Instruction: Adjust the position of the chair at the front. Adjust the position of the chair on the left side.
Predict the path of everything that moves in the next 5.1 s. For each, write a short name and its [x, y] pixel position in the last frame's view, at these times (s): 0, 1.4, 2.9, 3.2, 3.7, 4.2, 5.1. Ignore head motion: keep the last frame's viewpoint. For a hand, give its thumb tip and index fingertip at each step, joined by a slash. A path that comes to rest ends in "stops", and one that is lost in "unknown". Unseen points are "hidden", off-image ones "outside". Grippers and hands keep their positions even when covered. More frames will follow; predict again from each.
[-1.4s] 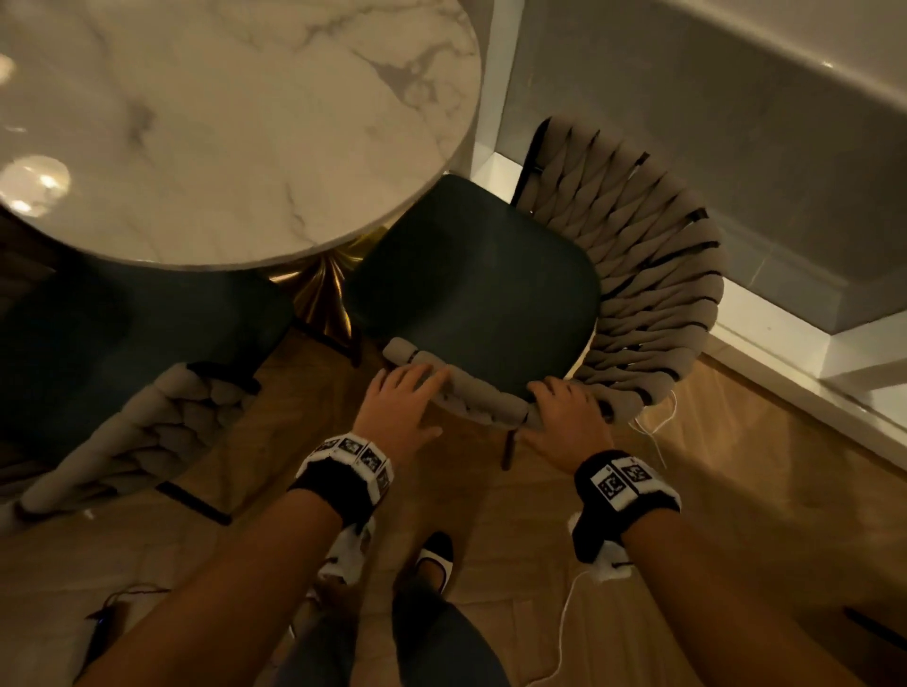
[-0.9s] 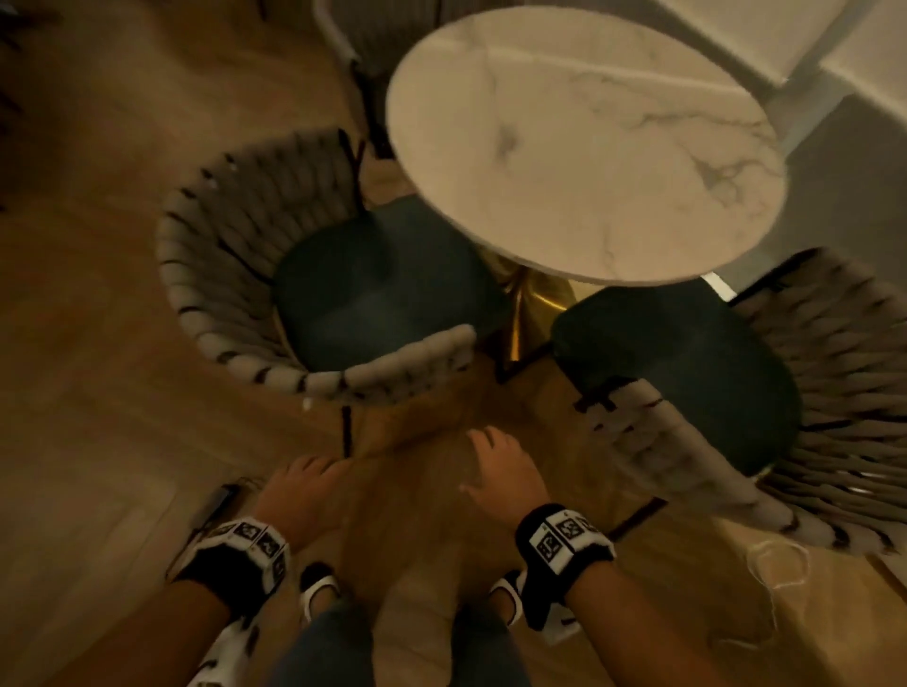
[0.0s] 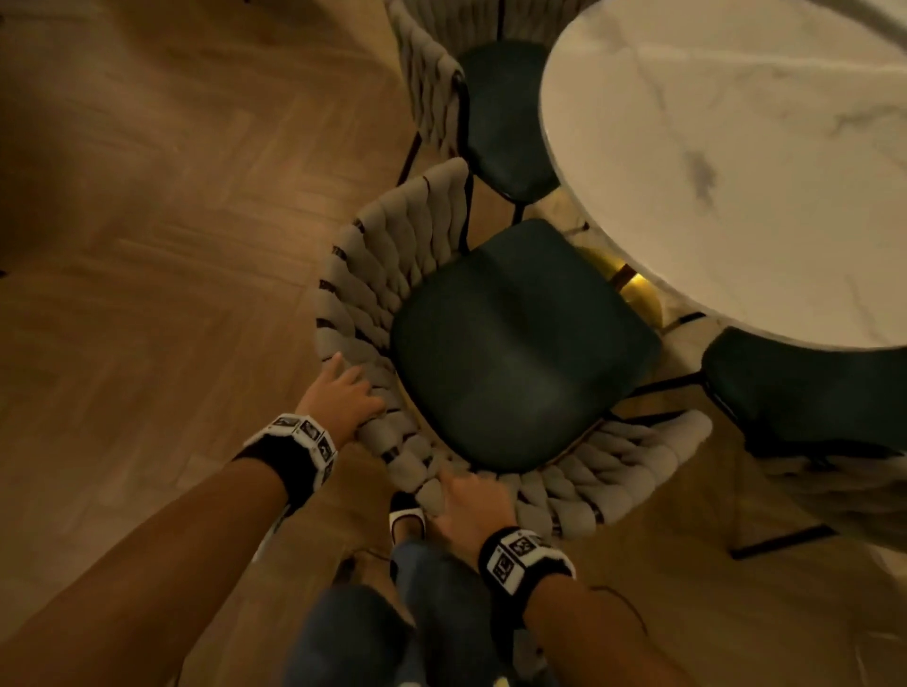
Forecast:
woven grey chair with green seat: [496, 361] [513, 353] [507, 367] [515, 364] [534, 380] [508, 362] [508, 362]
woven grey chair with green seat: [489, 92] [489, 92] [489, 92] [489, 92] [489, 92] [489, 92] [503, 44]
left hand: [357, 422]/[384, 401] [367, 385]/[395, 327] [366, 326]/[343, 295] [375, 324]/[352, 298] unknown
right hand: [434, 507]/[442, 490] [420, 449]/[468, 439] [472, 481]/[479, 515] [482, 466]/[502, 507] [336, 176]/[389, 166] [303, 186]/[336, 185] [399, 27]/[410, 36]

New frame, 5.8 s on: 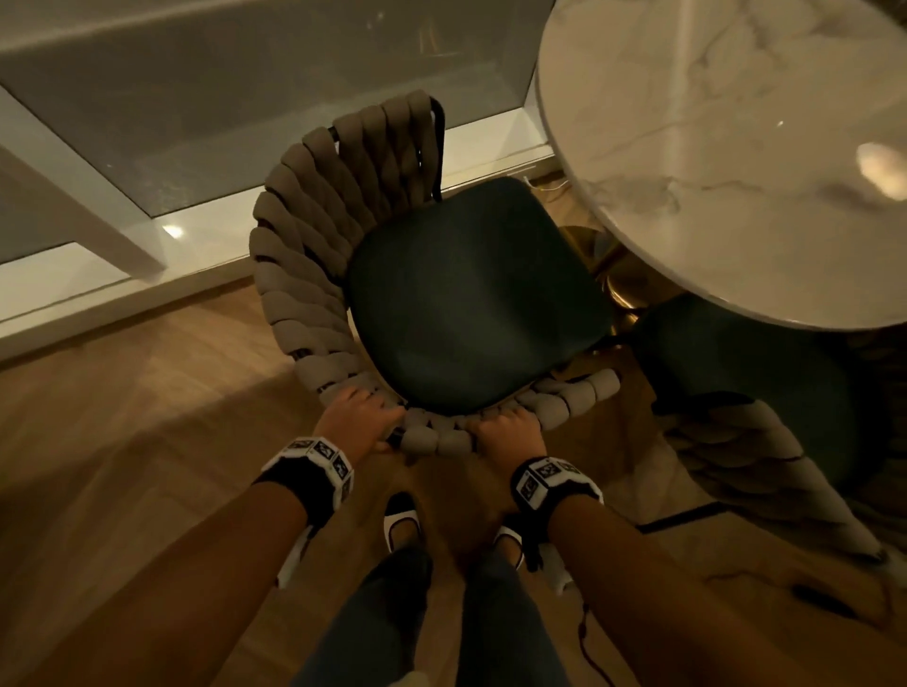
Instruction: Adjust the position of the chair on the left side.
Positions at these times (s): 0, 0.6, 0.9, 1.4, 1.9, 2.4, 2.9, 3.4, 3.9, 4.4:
woven grey chair with green seat: [439, 283] [436, 281] [430, 280] [432, 270] [420, 242] [421, 241] [419, 243] [410, 256] stops
left hand: [401, 441]/[403, 412] [340, 352]/[319, 357] [323, 357]/[303, 360] [321, 334]/[295, 336] [306, 311]/[269, 312] [314, 314]/[280, 310] [402, 420]/[395, 360] [380, 433]/[389, 397] [404, 422]/[416, 389] [410, 424]/[417, 377]
right hand: [474, 440]/[465, 425] [495, 403]/[519, 427] [490, 413]/[513, 430] [486, 399]/[507, 412] [467, 361]/[487, 372] [477, 367]/[498, 378] [429, 416]/[447, 365] [440, 416]/[457, 390] [444, 420]/[452, 391] [445, 415]/[449, 386]

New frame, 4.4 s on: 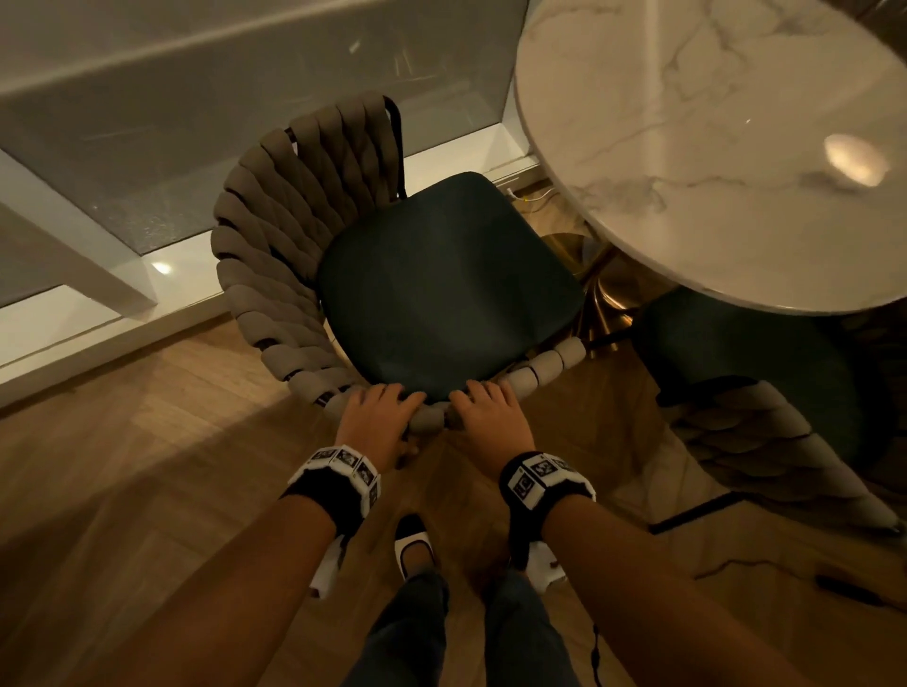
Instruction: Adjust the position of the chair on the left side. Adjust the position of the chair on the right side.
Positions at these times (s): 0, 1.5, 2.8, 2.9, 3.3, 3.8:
woven grey chair with green seat: [408, 278] [444, 299] [465, 297] [467, 294] [461, 290] [472, 297]
left hand: [418, 441]/[422, 392] [483, 450]/[463, 386] [484, 466]/[478, 431] [493, 464]/[483, 429] [458, 446]/[462, 432] [454, 466]/[448, 424]
right hand: [452, 428]/[454, 399] [552, 456]/[547, 408] [528, 444]/[524, 416] [534, 438]/[529, 410] [516, 440]/[507, 415] [552, 486]/[540, 444]

